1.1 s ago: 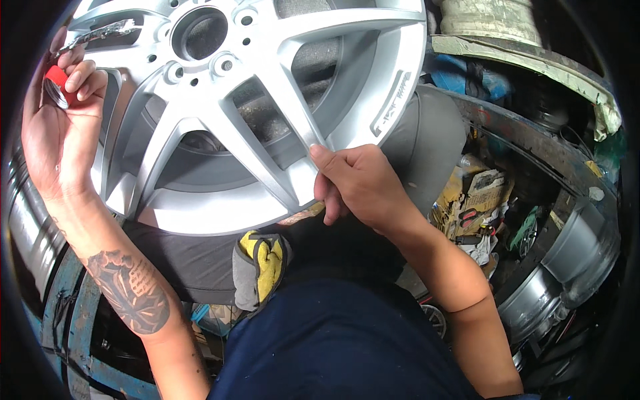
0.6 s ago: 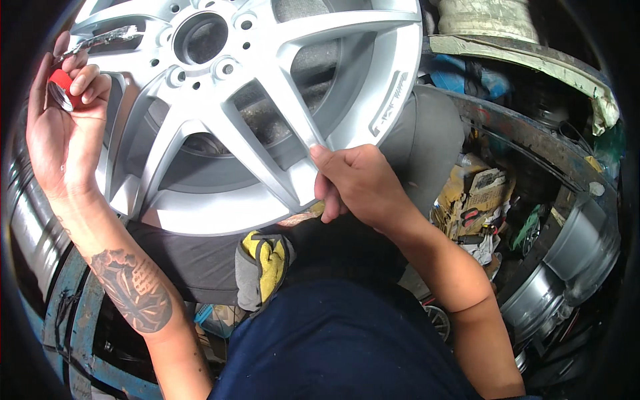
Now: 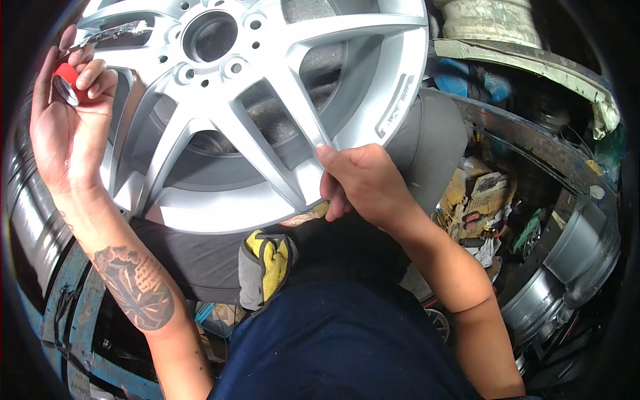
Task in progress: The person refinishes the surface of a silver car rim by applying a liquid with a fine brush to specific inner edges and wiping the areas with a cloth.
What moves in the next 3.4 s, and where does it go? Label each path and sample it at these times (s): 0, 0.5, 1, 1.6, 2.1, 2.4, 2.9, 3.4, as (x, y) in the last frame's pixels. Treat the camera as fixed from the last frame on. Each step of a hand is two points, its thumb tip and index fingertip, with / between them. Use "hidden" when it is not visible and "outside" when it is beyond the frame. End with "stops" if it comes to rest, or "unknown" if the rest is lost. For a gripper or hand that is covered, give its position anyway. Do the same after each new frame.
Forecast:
silver car rim: (235, 68) (236, 67) (235, 68) (236, 61) (224, 60) stops
fine paint brush: (106, 35) (109, 34) (108, 34) (115, 47) (112, 45) (120, 38) (114, 27) (123, 35)
small red paint cap: (70, 84) (70, 83) (71, 83) (88, 85) (91, 84) (97, 78) (81, 75) (97, 76)
left hand: (57, 63)/(83, 28) (59, 61)/(84, 27) (57, 63)/(82, 29) (73, 56)/(93, 35) (72, 55)/(97, 31) (79, 48)/(104, 25) unknown
right hand: (318, 149)/(327, 193) (319, 149)/(327, 192) (332, 161)/(333, 192) (331, 194)/(325, 158) (318, 179)/(309, 147) (320, 176)/(314, 143) (316, 160)/(307, 127) (327, 180)/(318, 153)

